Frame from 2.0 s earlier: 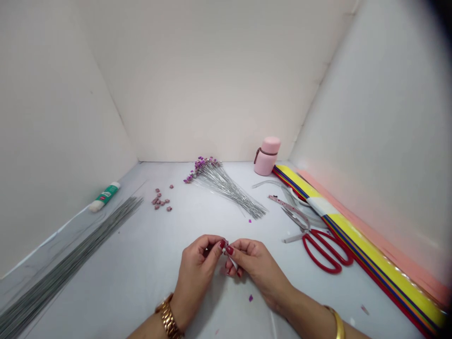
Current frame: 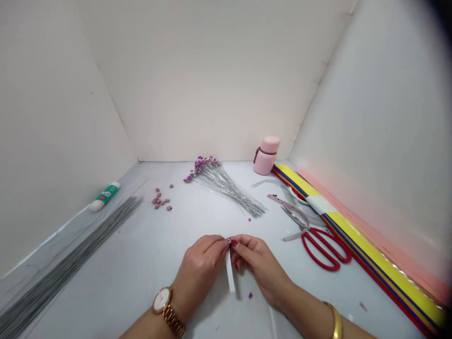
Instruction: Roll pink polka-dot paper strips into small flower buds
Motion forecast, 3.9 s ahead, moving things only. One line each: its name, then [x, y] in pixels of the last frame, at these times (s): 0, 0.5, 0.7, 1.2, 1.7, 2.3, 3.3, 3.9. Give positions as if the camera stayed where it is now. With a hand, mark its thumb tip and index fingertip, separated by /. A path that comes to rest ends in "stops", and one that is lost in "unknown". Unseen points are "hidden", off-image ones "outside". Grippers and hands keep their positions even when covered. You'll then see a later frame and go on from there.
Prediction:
pink polka-dot paper strip: [230, 264] [231, 264] [233, 265] [226, 248] [227, 247] [233, 253] [230, 254] [229, 252]
right hand: [232, 241]/[227, 246] [229, 245]/[224, 249] [230, 244]/[227, 251] [230, 245]/[228, 255] [229, 245]/[228, 255] [229, 243]/[226, 248] [231, 242]/[227, 246] [232, 245]/[231, 236]

